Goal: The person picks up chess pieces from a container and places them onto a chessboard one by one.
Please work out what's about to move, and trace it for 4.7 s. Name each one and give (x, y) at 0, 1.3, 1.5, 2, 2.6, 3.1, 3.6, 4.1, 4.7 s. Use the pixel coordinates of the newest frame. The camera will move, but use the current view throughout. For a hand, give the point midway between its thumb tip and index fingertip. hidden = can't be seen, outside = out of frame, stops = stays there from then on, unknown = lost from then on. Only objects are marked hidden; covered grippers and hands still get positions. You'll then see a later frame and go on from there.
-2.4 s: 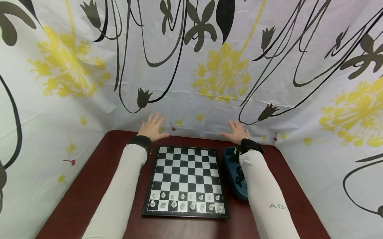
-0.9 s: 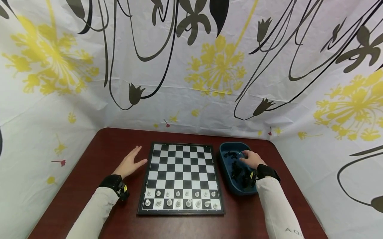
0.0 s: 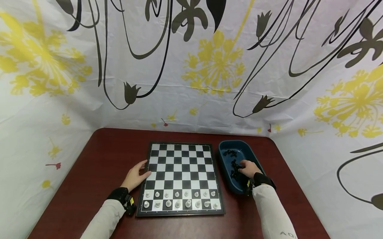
black chess knight: (237, 169) (238, 171) (241, 172) (244, 159) (240, 146) (225, 138) (210, 142) (204, 145) (197, 149)
right hand: (242, 168) (244, 173) (247, 170) (249, 159) (244, 146) (228, 137) (214, 141) (206, 146) (200, 148)

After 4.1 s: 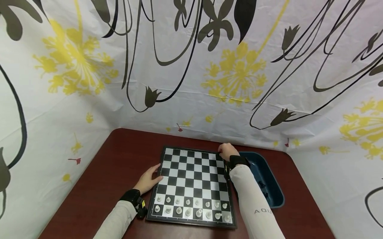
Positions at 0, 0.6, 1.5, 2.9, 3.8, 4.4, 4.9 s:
black chess knight: (219, 153) (212, 156) stops
right hand: (221, 154) (215, 156) (215, 155) (231, 146) (247, 153) (252, 158) (250, 165)

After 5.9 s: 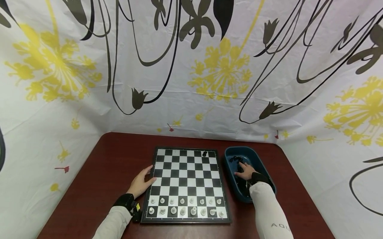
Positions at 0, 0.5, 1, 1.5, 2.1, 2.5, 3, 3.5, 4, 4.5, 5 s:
black chess rook: hidden (239, 169) (241, 170) (241, 168) (242, 156) (243, 153) (230, 150) (221, 150) (218, 153) (213, 154) (211, 155)
right hand: (239, 168) (242, 171) (243, 173) (244, 169) (246, 156) (245, 153) (232, 148) (224, 150) (221, 153) (216, 154) (214, 154)

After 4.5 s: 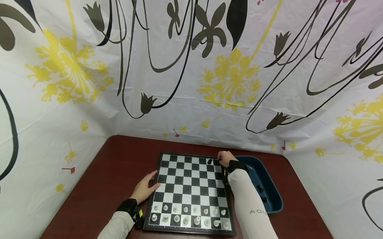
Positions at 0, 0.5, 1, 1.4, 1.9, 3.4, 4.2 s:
right hand: (222, 161) (220, 161) (221, 161) (226, 155) (233, 151) (252, 171) (246, 184)

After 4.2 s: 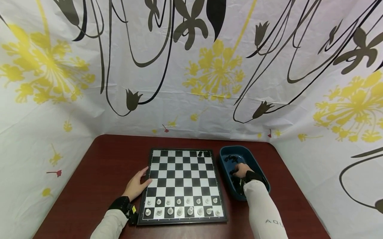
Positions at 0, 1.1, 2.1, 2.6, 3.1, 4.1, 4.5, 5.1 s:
black chess bishop: (232, 172) (233, 172) (239, 157) (240, 153) (232, 148) (201, 147) (196, 148) (193, 152)
right hand: (235, 174) (238, 173) (242, 158) (243, 153) (235, 149) (204, 146) (199, 148) (196, 152)

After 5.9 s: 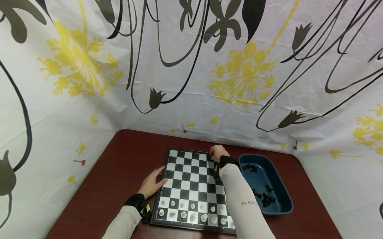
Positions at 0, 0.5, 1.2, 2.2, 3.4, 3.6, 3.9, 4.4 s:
black chess piece: hidden hidden hidden hidden (254, 189) (254, 188) (258, 181) (260, 161)
right hand: (213, 157) (217, 151) (237, 148) (257, 173) (260, 192) (260, 190) (262, 181) (265, 161)

